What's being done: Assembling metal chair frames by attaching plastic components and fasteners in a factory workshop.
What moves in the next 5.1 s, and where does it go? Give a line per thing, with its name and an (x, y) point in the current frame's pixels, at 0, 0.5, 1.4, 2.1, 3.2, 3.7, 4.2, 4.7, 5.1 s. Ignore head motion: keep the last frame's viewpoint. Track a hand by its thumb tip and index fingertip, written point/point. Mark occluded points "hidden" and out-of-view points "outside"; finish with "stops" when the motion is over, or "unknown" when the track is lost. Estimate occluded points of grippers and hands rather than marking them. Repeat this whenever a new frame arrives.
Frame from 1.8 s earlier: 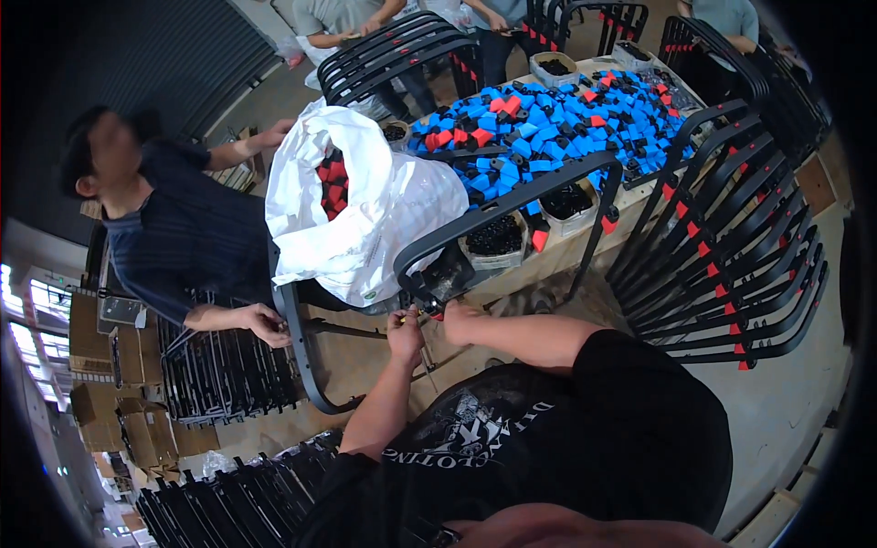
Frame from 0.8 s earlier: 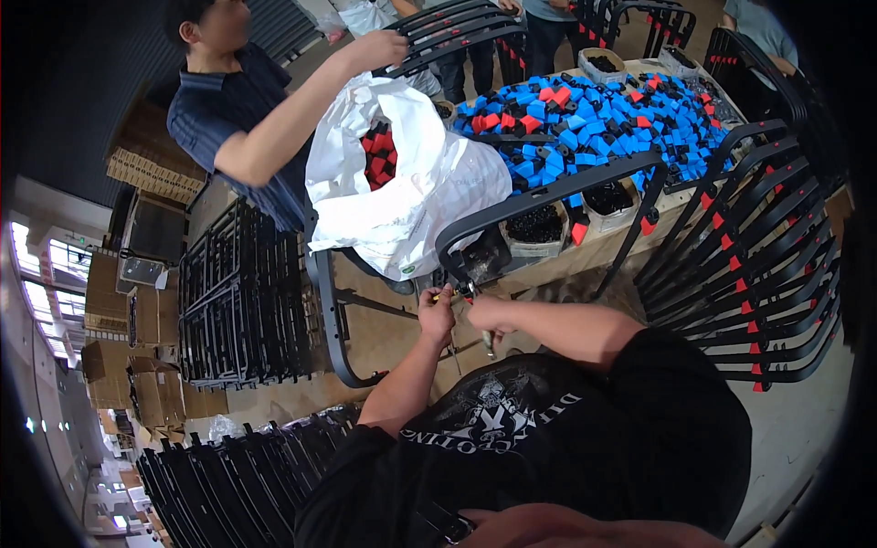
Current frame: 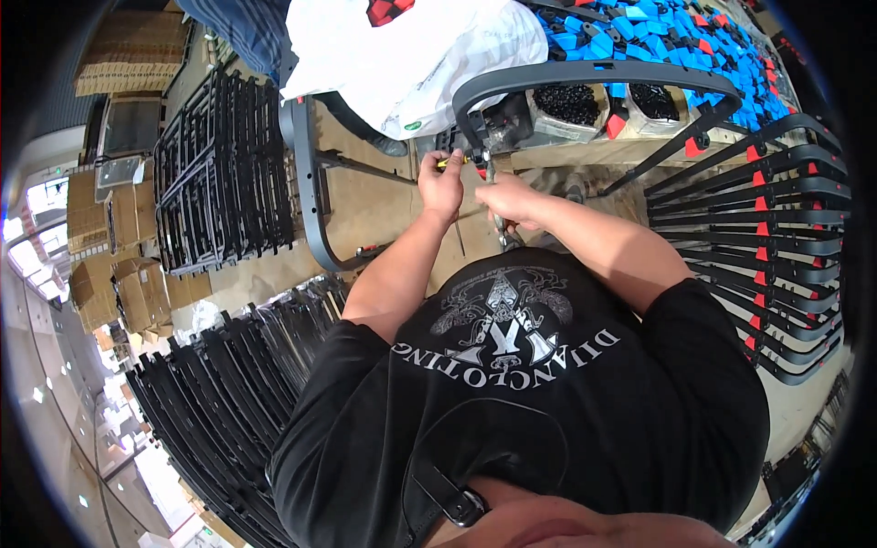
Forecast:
silver ratchet wrench: (496, 205) (496, 208) (502, 208) (563, 192) (649, 171) (680, 175) stops
yellow and black T-handle hex wrench: (444, 167) (445, 167) (447, 175) (445, 166) (698, 172) (706, 139) (699, 146) stops
left hand: (458, 154)/(452, 160) (459, 149)/(453, 156) (476, 195)/(465, 196) (468, 158)/(459, 157) (666, 161)/(656, 152) (695, 153)/(687, 149) (688, 166)/(683, 164) (674, 163)/(662, 154) (681, 168)/(667, 164)
right hand: (481, 201)/(488, 208) (478, 195)/(482, 197) (475, 204)/(482, 209) (552, 197)/(554, 191) (689, 174)/(680, 168) (712, 133)/(701, 137) (705, 126)/(693, 136) (700, 131)/(691, 145) (702, 130)/(692, 147)

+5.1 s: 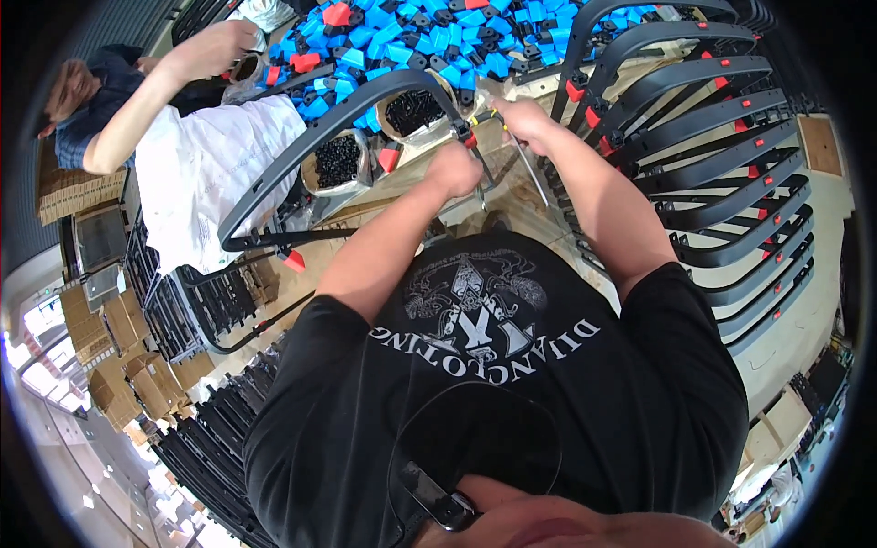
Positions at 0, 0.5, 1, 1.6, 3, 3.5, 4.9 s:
black metal chair frame: (318, 130) (318, 130) (318, 130) (318, 130) (318, 130) (318, 130) (337, 135)
silver ratchet wrench: (473, 174) (454, 134) (484, 178) (488, 174) (364, 166) (317, 187) (312, 182)
yellow and black T-handle hex wrench: (504, 125) (508, 121) (508, 112) (510, 112) (506, 120) hidden (312, 181)
left hand: (473, 162)/(459, 165) (478, 139)/(485, 151) (487, 165)/(479, 170) (491, 161)/(481, 172) (384, 181)/(370, 172) (352, 215)/(338, 207) (304, 236)/(301, 235)
right hand: (492, 105)/(497, 126) (506, 99)/(502, 122) (492, 100)/(510, 109) (484, 112)/(508, 121) (501, 125)/(504, 94) (525, 148)/(540, 136) (481, 148)/(502, 152)

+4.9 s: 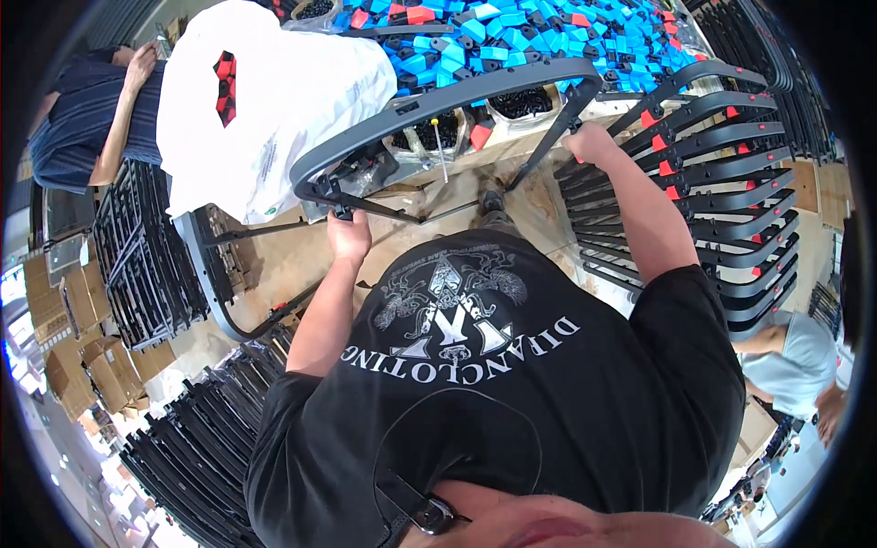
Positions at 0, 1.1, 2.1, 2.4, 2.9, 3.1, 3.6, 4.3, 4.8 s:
black metal chair frame: (445, 99) (451, 120) (448, 114) (427, 109) (434, 104) (432, 99) stops
small red and black plastic clip: hidden hidden hidden hidden hidden (410, 187) (401, 103) stops
left hand: (356, 209)/(348, 209) (365, 212)/(339, 209) (382, 215)/(374, 225) (379, 168)/(365, 155) (391, 164)/(387, 152) (417, 199)/(413, 179) (406, 116)/(402, 100) (398, 115)/(402, 88) (397, 114)/(390, 99)
right hand: (564, 147)/(581, 154) (560, 149)/(569, 145) (578, 113)/(599, 98) (522, 40)/(537, 40) (527, 45)/(541, 42) (528, 42)/(543, 40) (525, 44)/(541, 40) (525, 42)/(541, 39) (518, 42)/(536, 38)

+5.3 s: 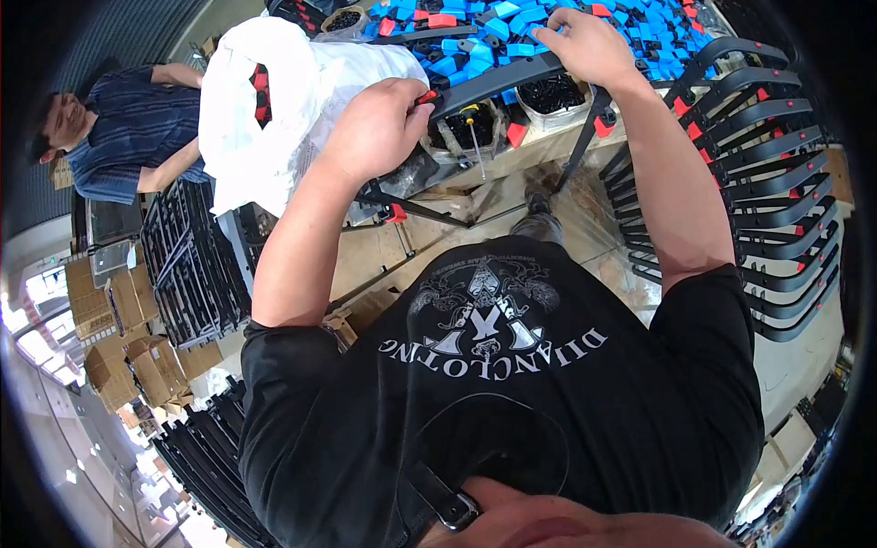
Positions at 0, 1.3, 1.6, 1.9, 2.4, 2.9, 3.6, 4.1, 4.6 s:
black metal chair frame: (463, 95) (466, 84) (466, 89) (467, 90) (484, 108) (554, 268) (791, 388) (812, 368) (814, 345)
small red and black plastic clip: (426, 97) hidden (432, 100) (438, 106) (448, 117) (517, 258) (789, 373) (818, 360) (817, 332)
left hand: (427, 110)/(419, 102) (528, 90)/(488, 85) (440, 71)/(438, 87) (450, 90)/(444, 112) (439, 121)/(449, 111) (399, 229)/(397, 224) (759, 384)/(754, 375) (795, 364)/(789, 353) (788, 345)/(782, 327)
right hand: (538, 34)/(555, 30) (542, 32)/(559, 30) (540, 33)/(558, 33) (546, 35)/(563, 34) (558, 50)/(574, 48) (651, 277)/(661, 279) (793, 429)/(793, 424) (614, 445)/(607, 447) (628, 438)/(621, 438)

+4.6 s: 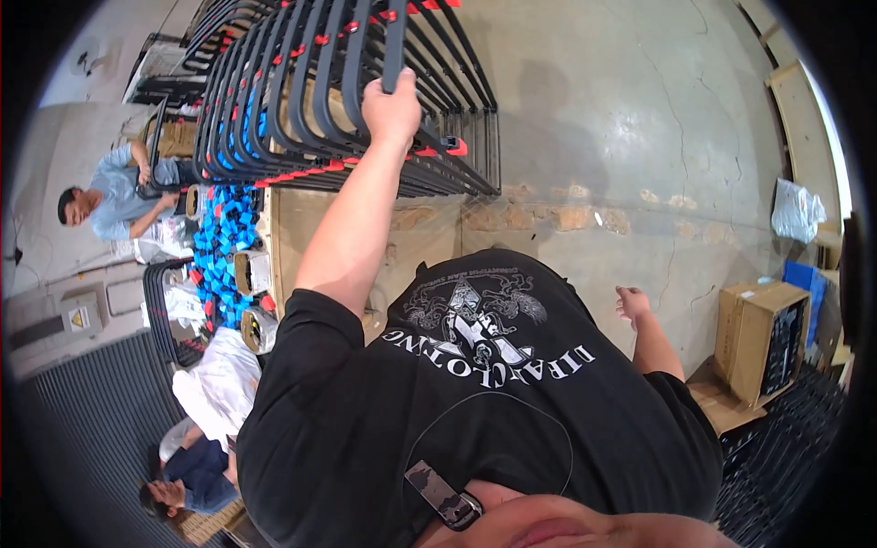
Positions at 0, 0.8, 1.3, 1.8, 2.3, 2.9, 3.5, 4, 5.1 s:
black metal chair frame: (396, 21) (358, 33) (358, 33) (358, 33) hidden hidden hidden hidden hidden
black metal chair frame: (256, 456) (256, 456) (265, 458) (278, 468) (257, 398) (254, 347) (227, 316) (219, 328) (218, 341)
silver ratchet wrench: (257, 339) (257, 339) (257, 339) (257, 339) (257, 339) (257, 339) (257, 339) (255, 337) (268, 356)
yellow and black T-handle hex wrench: (255, 325) (255, 325) (255, 325) (255, 325) (255, 325) (255, 325) (255, 325) (249, 323) (266, 399)
left hand: (408, 73)/(397, 86) (308, 401)/(298, 409) (279, 466)/(286, 469) (293, 460)/(301, 463) (240, 358)/(246, 351) (257, 425)/(265, 423) (223, 390)/(236, 391) (222, 389)/(234, 388) (268, 396)/(268, 394)
right hand: (618, 289)/(620, 294) (508, 217)/(514, 211) (393, 266)/(401, 259) (351, 291)/(355, 281) (266, 346)/(261, 343) (237, 276)/(231, 278) (221, 254)/(217, 235) (261, 342)/(262, 321) (277, 363)/(278, 357)

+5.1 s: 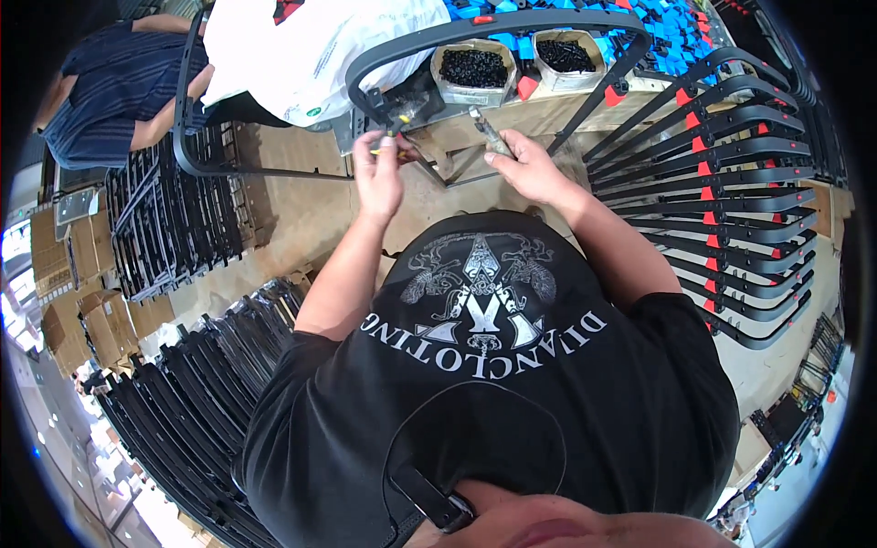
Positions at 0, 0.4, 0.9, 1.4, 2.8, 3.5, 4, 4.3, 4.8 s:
silver ratchet wrench: (495, 140) (490, 162) (495, 170) (487, 169) (396, 165) (403, 177) stops
yellow and black T-handle hex wrench: (384, 140) (358, 150) stops
left hand: (388, 141)/(388, 135) (355, 138)/(356, 141) (359, 137)/(356, 143) (363, 142)/(356, 141) (366, 135)/(364, 146) stops
right hand: (486, 158)/(487, 151) (485, 168)/(478, 165) (492, 182)/(488, 179) (481, 179)/(478, 177) (385, 153)/(385, 162) (388, 163)/(391, 172) (394, 162)/(399, 170) (395, 175)/(406, 180) (395, 166)/(401, 174)

